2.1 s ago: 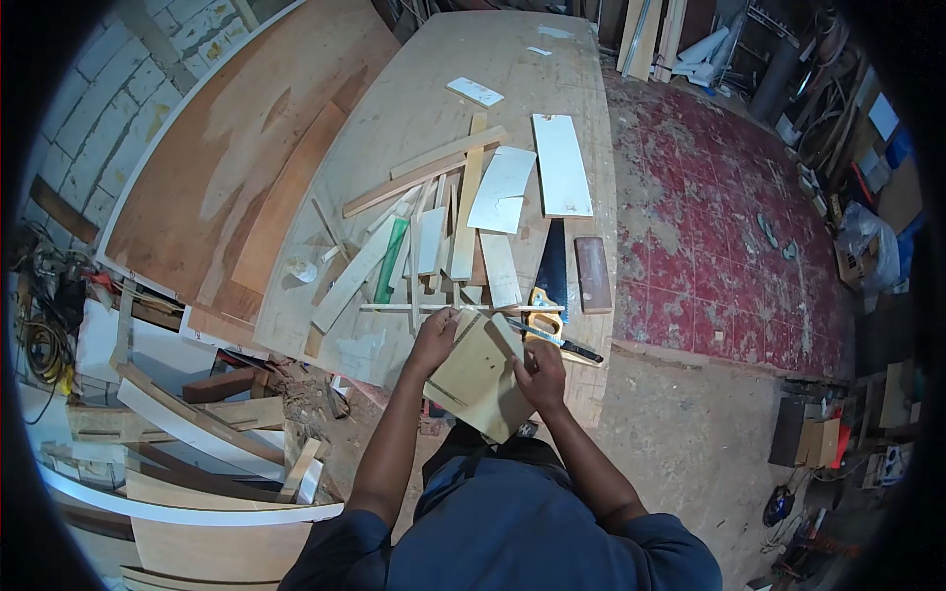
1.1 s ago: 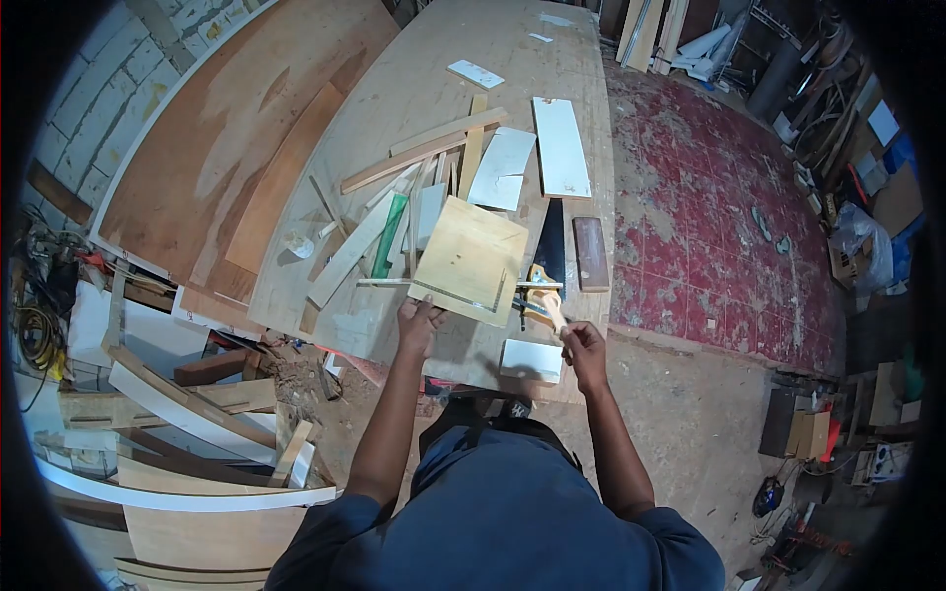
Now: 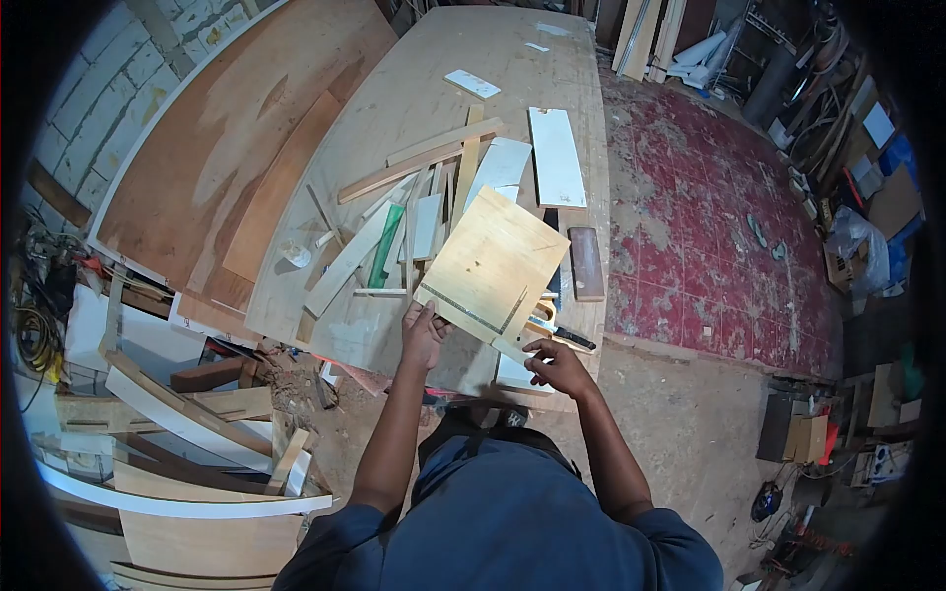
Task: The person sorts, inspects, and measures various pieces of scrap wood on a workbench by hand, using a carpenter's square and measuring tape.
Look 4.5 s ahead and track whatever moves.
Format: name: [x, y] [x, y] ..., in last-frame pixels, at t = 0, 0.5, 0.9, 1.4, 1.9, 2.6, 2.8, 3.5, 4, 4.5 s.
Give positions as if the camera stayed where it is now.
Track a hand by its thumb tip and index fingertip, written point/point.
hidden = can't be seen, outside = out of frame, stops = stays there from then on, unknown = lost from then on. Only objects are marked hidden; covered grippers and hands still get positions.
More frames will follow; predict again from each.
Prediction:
square plywood panel: [492, 266] [411, 308] [401, 342] [416, 363] [433, 374] [426, 368] [426, 367] stops
short narrow wooden strip: [514, 352] [505, 388] [512, 393] [501, 375] [453, 349] [463, 354] stops
left hand: [430, 301]/[435, 291] [382, 358]/[384, 352] [381, 388]/[383, 383] [400, 413]/[402, 408] [410, 421]/[415, 415] [450, 361]/[457, 334] [455, 355]/[457, 328] [464, 348]/[464, 329] stops
right hand: [528, 362]/[526, 354] [509, 403]/[519, 393] [522, 402]/[525, 393] [504, 389]/[513, 384] [445, 357]/[461, 342] [457, 359]/[473, 343] [460, 358]/[471, 346] [465, 362]/[476, 343] [469, 357]/[476, 336] [469, 354]/[475, 333]

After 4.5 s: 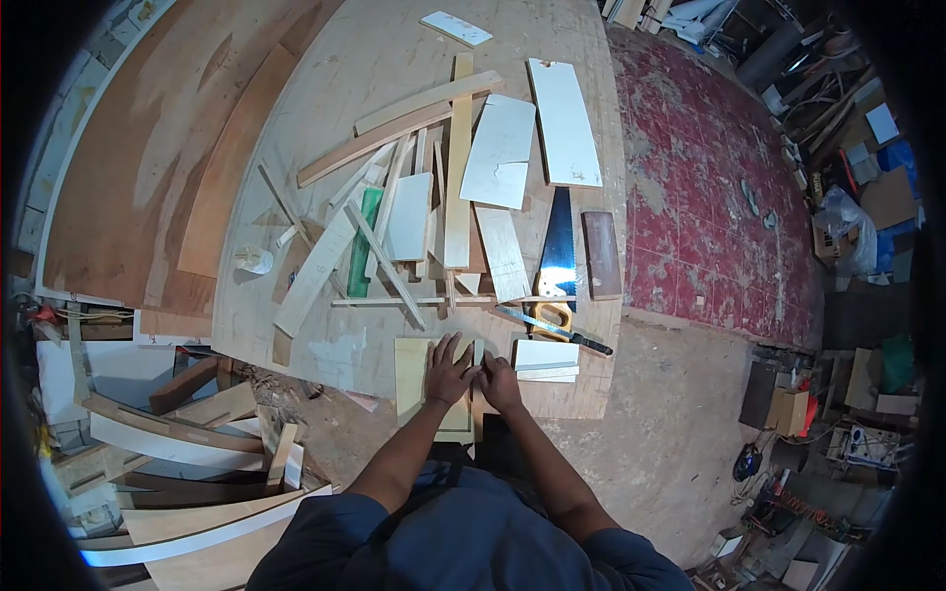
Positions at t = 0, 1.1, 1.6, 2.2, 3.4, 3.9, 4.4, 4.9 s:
right hand: [479, 373]/[484, 349] [478, 349]/[485, 341] [478, 348]/[484, 340] [481, 343]/[483, 339] [482, 334]/[487, 337] [481, 332]/[486, 337] [481, 336]/[487, 337] [480, 340]/[487, 339]

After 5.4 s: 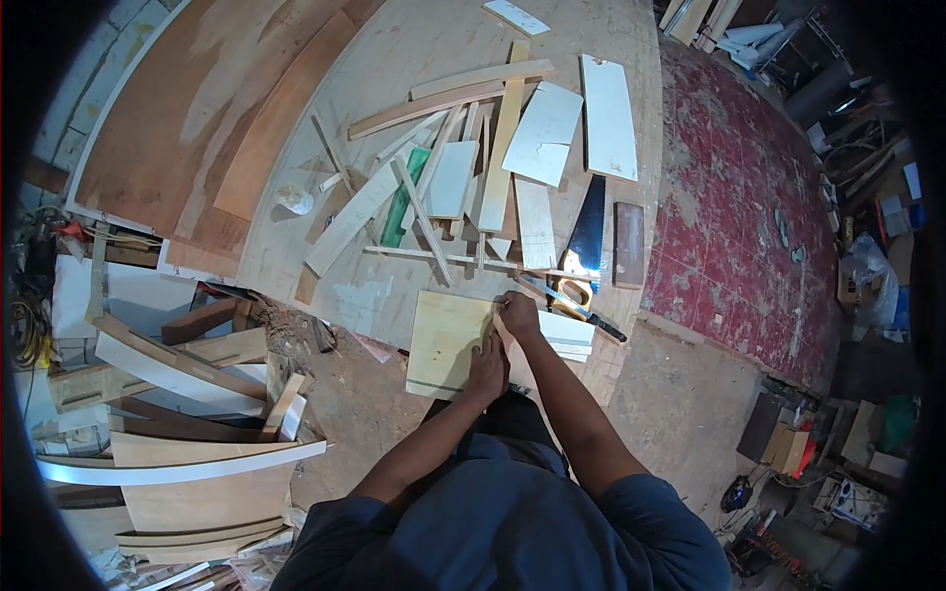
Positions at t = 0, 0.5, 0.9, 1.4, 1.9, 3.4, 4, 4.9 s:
short narrow wooden strip: [495, 328] [492, 328] [491, 329] [490, 328] [495, 325] [493, 327] [496, 328] [488, 346]
dark marking pen: [531, 288] [531, 288] [531, 288] [531, 288] [540, 289] [532, 292] [524, 298] [487, 308]
left hand: [500, 365]/[498, 338] [492, 366]/[496, 336] [483, 365]/[495, 341] [494, 356]/[497, 337] [499, 363]/[499, 354] [502, 377]/[496, 338] [517, 378]/[511, 327] [538, 372]/[512, 334]
right hand: [498, 306]/[502, 303] [498, 305]/[501, 301] [498, 306]/[497, 302] [495, 303]/[499, 301] [549, 299]/[551, 304] [553, 293]/[549, 298] [549, 294]/[544, 288] [480, 302]/[479, 297]

